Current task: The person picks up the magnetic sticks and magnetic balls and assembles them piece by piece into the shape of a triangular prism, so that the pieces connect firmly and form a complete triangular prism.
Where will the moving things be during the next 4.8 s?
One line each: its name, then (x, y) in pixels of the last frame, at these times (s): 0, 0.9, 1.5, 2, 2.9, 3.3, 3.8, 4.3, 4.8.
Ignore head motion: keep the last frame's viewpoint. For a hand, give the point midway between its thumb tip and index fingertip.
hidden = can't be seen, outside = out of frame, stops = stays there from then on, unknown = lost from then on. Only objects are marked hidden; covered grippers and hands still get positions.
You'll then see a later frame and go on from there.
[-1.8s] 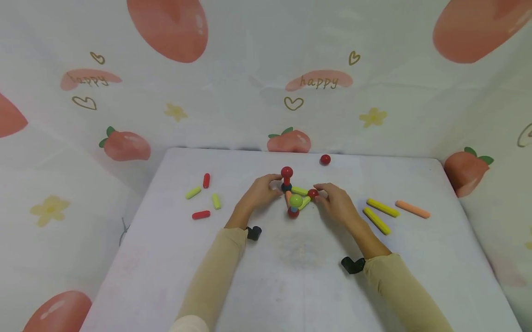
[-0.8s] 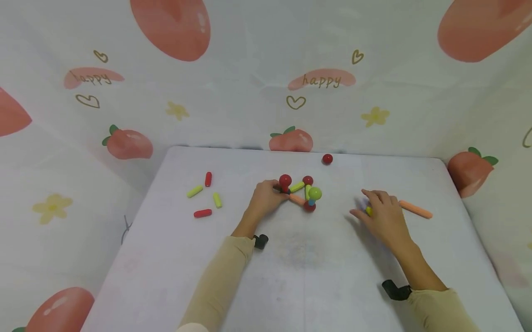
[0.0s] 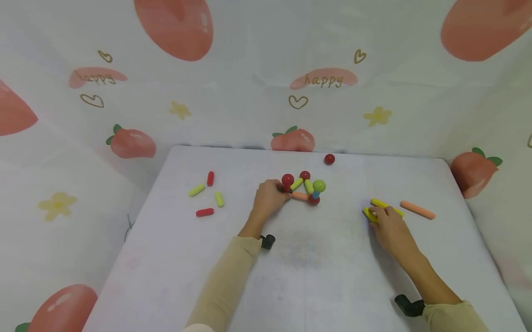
long yellow magnetic stick: (372, 217) (310, 167) (303, 184) (301, 186) (302, 191) stops
left hand: (286, 193) (286, 194) (286, 194) (286, 195) (286, 195) (286, 195) (286, 195) (288, 183) (289, 182)
right hand: (371, 219) (307, 167) (299, 184) (300, 189) (313, 191) (310, 199) stops

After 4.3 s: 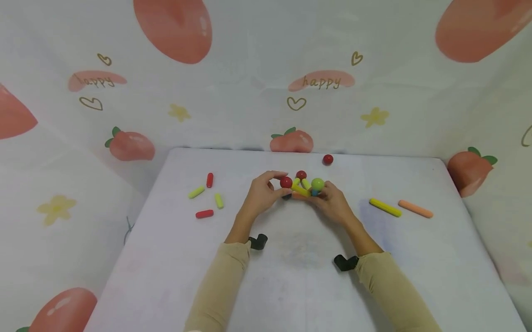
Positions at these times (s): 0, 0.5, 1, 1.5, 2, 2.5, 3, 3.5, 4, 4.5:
short lime magnetic stick: (219, 201) (219, 201) (219, 201) (219, 201) (224, 192) (265, 165) (306, 174) (304, 180) (303, 183) (299, 185)
left hand: (287, 184) (288, 183) (236, 183) (215, 199) (218, 194) (263, 167) (305, 176) (303, 183) (302, 184) (283, 192)

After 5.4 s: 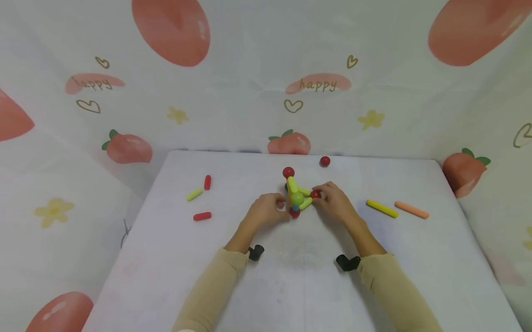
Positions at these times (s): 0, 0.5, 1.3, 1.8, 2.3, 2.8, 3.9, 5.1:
short lime magnetic stick: (293, 185) (300, 182) (308, 176) (308, 176) (308, 176) (308, 176) (300, 177) (299, 177)
short red magnetic stick: (202, 216) (202, 216) (201, 215) (201, 215) (223, 201) (294, 201) (303, 208) (303, 208)
left hand: (286, 210) (285, 199) (227, 194) (203, 211) (225, 200) (297, 201) (281, 191) (283, 193)
right hand: (311, 196) (313, 199) (319, 194) (319, 194) (319, 194) (319, 194) (312, 192) (321, 170)

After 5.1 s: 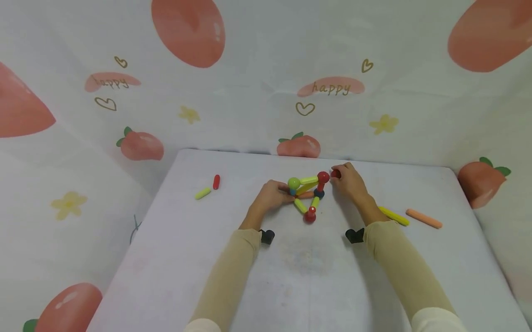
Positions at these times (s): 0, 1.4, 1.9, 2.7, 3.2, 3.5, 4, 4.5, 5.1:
short red magnetic stick: (312, 212) (312, 212) (311, 212) (326, 197) stops
red magnetic ball: (336, 173) (313, 202) (313, 204) (328, 191) stops
long yellow magnetic stick: (394, 216) (394, 216) (394, 216) (394, 216) (394, 216) (394, 216) (380, 210) (361, 183) (319, 168)
right hand: (331, 174) (308, 205) (311, 210) (324, 207) (355, 197) (372, 202) (381, 212) (357, 183) (315, 171)

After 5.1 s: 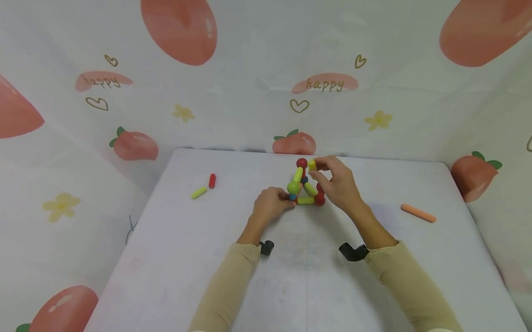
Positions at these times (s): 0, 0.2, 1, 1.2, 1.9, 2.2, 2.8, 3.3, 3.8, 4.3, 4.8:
long yellow magnetic stick: (313, 165) (307, 169) (307, 189) (306, 189) (308, 194) stops
short red magnetic stick: (212, 181) (212, 181) (212, 181) (212, 181) (212, 181) (212, 181) (212, 181) (212, 178) (229, 169) (297, 171) (309, 181)
left hand: (291, 202) (291, 202) (291, 202) (291, 202) (290, 202) (291, 202) (257, 181) (210, 177) (226, 172) (295, 173) (308, 183)
right hand: (310, 168) (304, 173) (303, 193) (303, 193) (315, 186) (317, 201) stops

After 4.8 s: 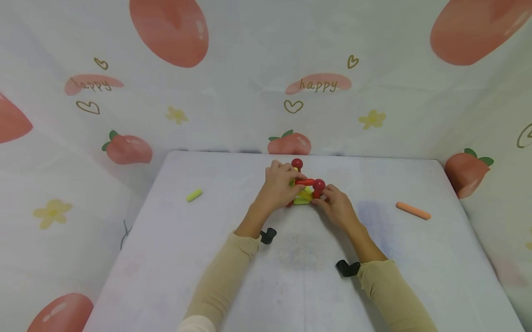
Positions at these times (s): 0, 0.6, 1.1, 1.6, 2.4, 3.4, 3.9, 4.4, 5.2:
short lime magnetic stick: (293, 175) (293, 175) (293, 175) (297, 172) (306, 175) stops
short red magnetic stick: (318, 193) (318, 193) (318, 193) (305, 204) (289, 200) (284, 196) stops
red magnetic ball: (319, 185) (319, 185) (319, 185) (307, 197) (290, 195) (285, 189) stops
long yellow magnetic stick: (305, 196) (305, 196) (305, 196) (294, 196) hidden (293, 187) stops
short red magnetic stick: (304, 182) (305, 186) (304, 187) (295, 187) (291, 181) stops
long orange magnetic stick: (413, 210) (413, 210) (413, 210) (413, 210) (413, 210) (404, 207) (399, 205) (368, 192) (312, 171)
left hand: (303, 184) (304, 188) (292, 185) (282, 177) (288, 206) stops
right hand: (312, 200) (312, 199) (312, 202) (314, 197) (313, 201) (388, 189) (402, 204) (368, 192) (310, 174)

